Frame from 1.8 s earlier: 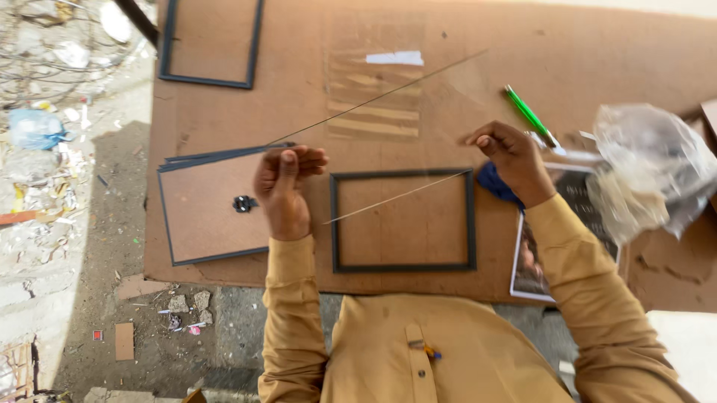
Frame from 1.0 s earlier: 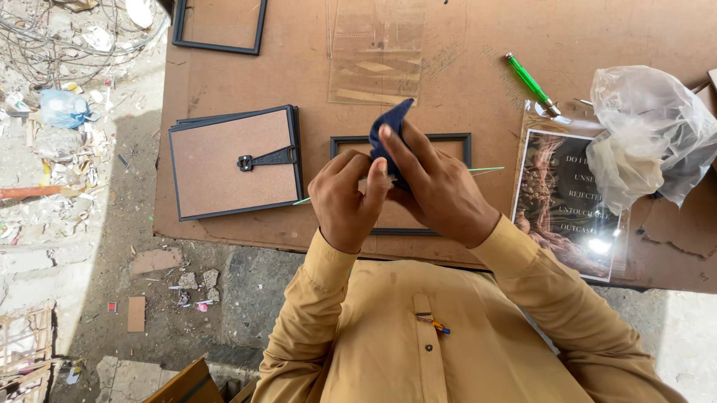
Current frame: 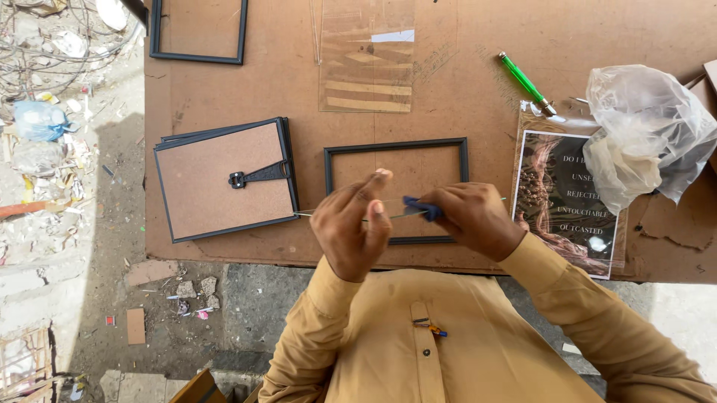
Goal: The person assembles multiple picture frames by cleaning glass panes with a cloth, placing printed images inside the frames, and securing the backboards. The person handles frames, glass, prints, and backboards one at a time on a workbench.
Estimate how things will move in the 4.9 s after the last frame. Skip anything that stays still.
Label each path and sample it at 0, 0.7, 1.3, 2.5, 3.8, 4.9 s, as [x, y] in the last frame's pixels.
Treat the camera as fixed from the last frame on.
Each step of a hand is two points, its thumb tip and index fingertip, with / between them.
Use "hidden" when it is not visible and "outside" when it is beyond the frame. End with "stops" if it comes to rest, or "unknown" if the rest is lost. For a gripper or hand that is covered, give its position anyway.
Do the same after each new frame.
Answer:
clear glass pane: [401, 210] [374, 193] [435, 236] [432, 239] [437, 232] [376, 183]
dark blue cloth: [423, 208] [469, 180] hidden [450, 240] [472, 237] [434, 192]
left hand: [374, 196]/[383, 172] [249, 187]/[270, 162] [443, 229]/[460, 211] [440, 222]/[438, 189] [410, 240]/[398, 186] [303, 136]/[336, 125]
right hand: [432, 219]/[428, 205] [456, 183]/[456, 179] [453, 246]/[460, 233] [443, 242]/[454, 235] [472, 244]/[490, 240] [431, 190]/[439, 180]

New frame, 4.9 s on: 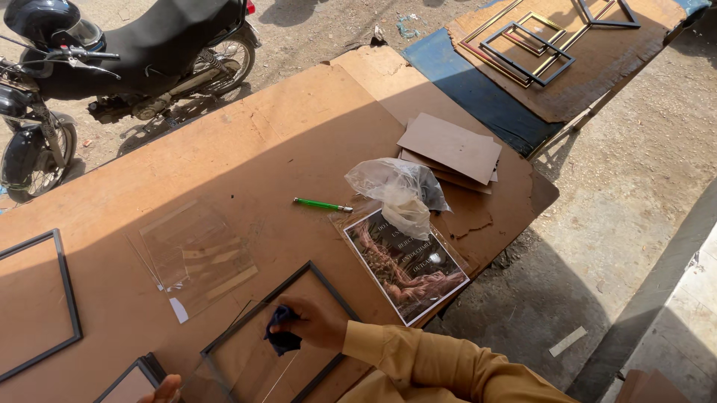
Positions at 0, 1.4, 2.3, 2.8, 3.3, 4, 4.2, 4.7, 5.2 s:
clear glass pane: [237, 364] [234, 367] [259, 351] [232, 376] [224, 400] [249, 386] [225, 388] [217, 396] [235, 400]
dark blue cloth: [282, 330] [292, 308] [323, 278] [340, 262] [279, 325] [273, 361] [306, 284] outside [259, 365]
left hand: [146, 379]/[179, 348] outside [240, 338]/[255, 319] outside/[177, 367] outside outside/[215, 380] outside/[175, 402] outside/[128, 398] outside
right hand: [277, 330]/[278, 319] [279, 301]/[282, 296] [267, 359]/[264, 347] [326, 256]/[326, 257] [278, 330]/[273, 330] [271, 361]/[264, 359] [306, 285]/[304, 278] outside/[215, 383] [247, 368]/[233, 343]

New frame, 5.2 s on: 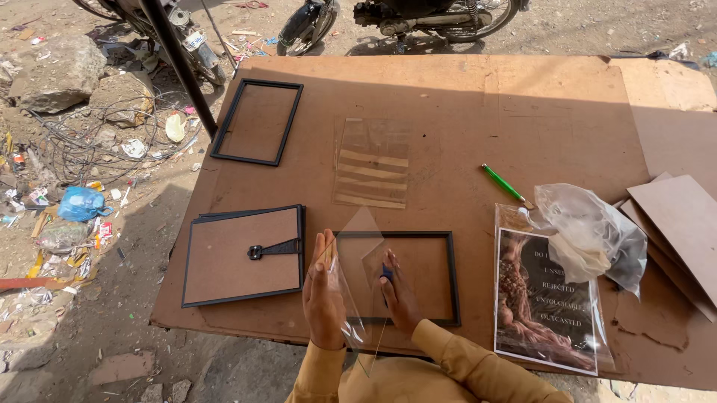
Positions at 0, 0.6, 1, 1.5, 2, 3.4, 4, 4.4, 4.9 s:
clear glass pane: [364, 285] [399, 246] [405, 248] [406, 246] [377, 267] [395, 275] [399, 278] [377, 279] [357, 275]
dark blue cloth: [387, 278] [526, 281] [583, 259] [582, 276] [473, 274] [434, 278] [414, 268] [469, 252] [378, 295]
translucent plastic bag: [590, 235] [590, 235] [591, 226] [569, 237] [540, 251] stops
left hand: [314, 261]/[317, 231] [359, 233]/[357, 208] [365, 233]/[359, 209] [363, 235]/[360, 210] [364, 254]/[371, 220] [418, 288]/[385, 239] [419, 271]/[414, 251] [345, 269]/[350, 257] [329, 252]/[325, 219]
right hand: [379, 272]/[381, 246] [529, 279]/[540, 263] [559, 259]/[629, 251] [575, 272]/[595, 267] [486, 257]/[486, 238] [432, 278]/[422, 263] [417, 273]/[416, 266] [469, 250]/[474, 244] [379, 306]/[369, 266]

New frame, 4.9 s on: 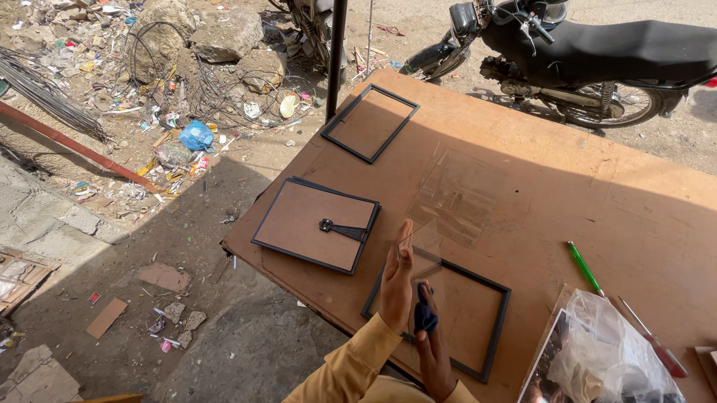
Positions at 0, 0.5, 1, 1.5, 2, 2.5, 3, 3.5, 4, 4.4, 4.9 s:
clear glass pane: [414, 285] [415, 297] [428, 295] [465, 325] [450, 318] [446, 309] [445, 316] [440, 319] [435, 321] [424, 320] [424, 320]
dark blue cloth: [425, 313] [432, 313] [462, 298] [520, 384] [495, 363] [524, 331] [499, 362] [504, 363] [534, 382] outside outside
left hand: [403, 251]/[408, 224] [395, 254]/[400, 232] [391, 245]/[417, 230] [384, 268]/[383, 266] [388, 280]/[386, 272] [386, 284]/[382, 275] [383, 285]/[380, 273] [393, 280]/[390, 266] [420, 285]/[420, 279] [483, 345]/[489, 341] outside
right hand: [423, 322]/[425, 285] [433, 307]/[437, 287] [469, 289]/[468, 278] [526, 366]/[519, 363] [498, 344]/[493, 345] [522, 334]/[533, 326] [489, 350]/[504, 352] [505, 344]/[502, 345] [549, 363]/[548, 350] outside outside

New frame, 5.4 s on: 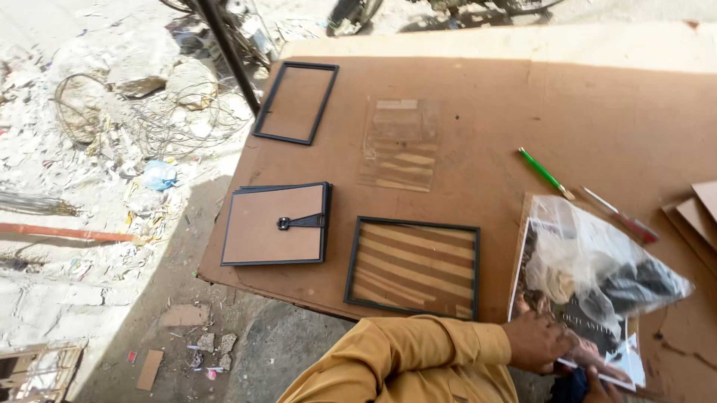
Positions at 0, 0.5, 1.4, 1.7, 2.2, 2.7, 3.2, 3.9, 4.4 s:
dark blue cloth: [569, 387] [565, 375] [566, 379] [562, 383] [565, 398] outside outside outside outside
translucent plastic bag: [594, 263] [594, 263] [594, 263] [594, 263] [594, 263] [594, 263] [594, 263] [613, 269] [598, 269]
black print with white text: [577, 313] [576, 305] [581, 307] [573, 306] [602, 328] [624, 353] [608, 368] stops
pink print with white back: hidden hidden hidden hidden [632, 388] outside outside outside outside
left hand: [564, 375]/[570, 338] [564, 369]/[576, 343] [573, 363]/[583, 346] [579, 358]/[591, 339] [577, 351]/[591, 346] [583, 375]/[600, 356] outside/[598, 360] [590, 293]/[587, 276] [573, 297]/[581, 277]
right hand: [599, 335]/[601, 331] [588, 325]/[589, 322] [600, 328]/[599, 325] [601, 339]/[601, 336] [594, 380]/[589, 372] [585, 400]/[574, 396] outside outside outside

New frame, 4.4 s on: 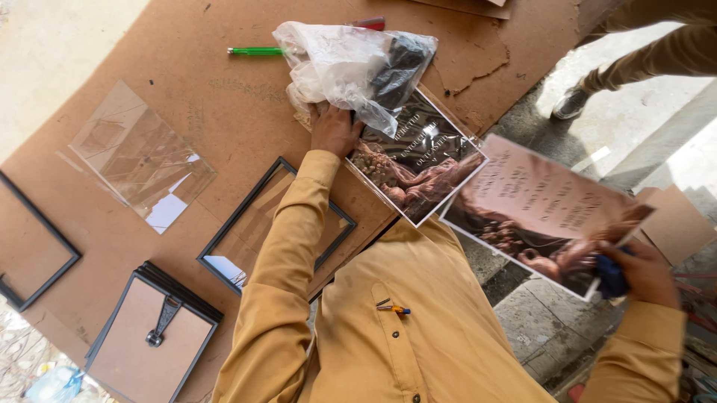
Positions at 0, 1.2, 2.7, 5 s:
dark blue cloth: [612, 273] [304, 267] hidden hidden
black print with white text: [412, 152] [391, 187] stops
pink print with white back: [546, 215] [341, 234] [328, 216] [309, 232]
left hand: [361, 122]/[350, 101] [233, 341]/[243, 339] [229, 302]/[228, 313] [229, 331]/[230, 327]
right hand: [608, 244]/[605, 244] [318, 277]/[292, 294] [322, 270]/[303, 245] unknown

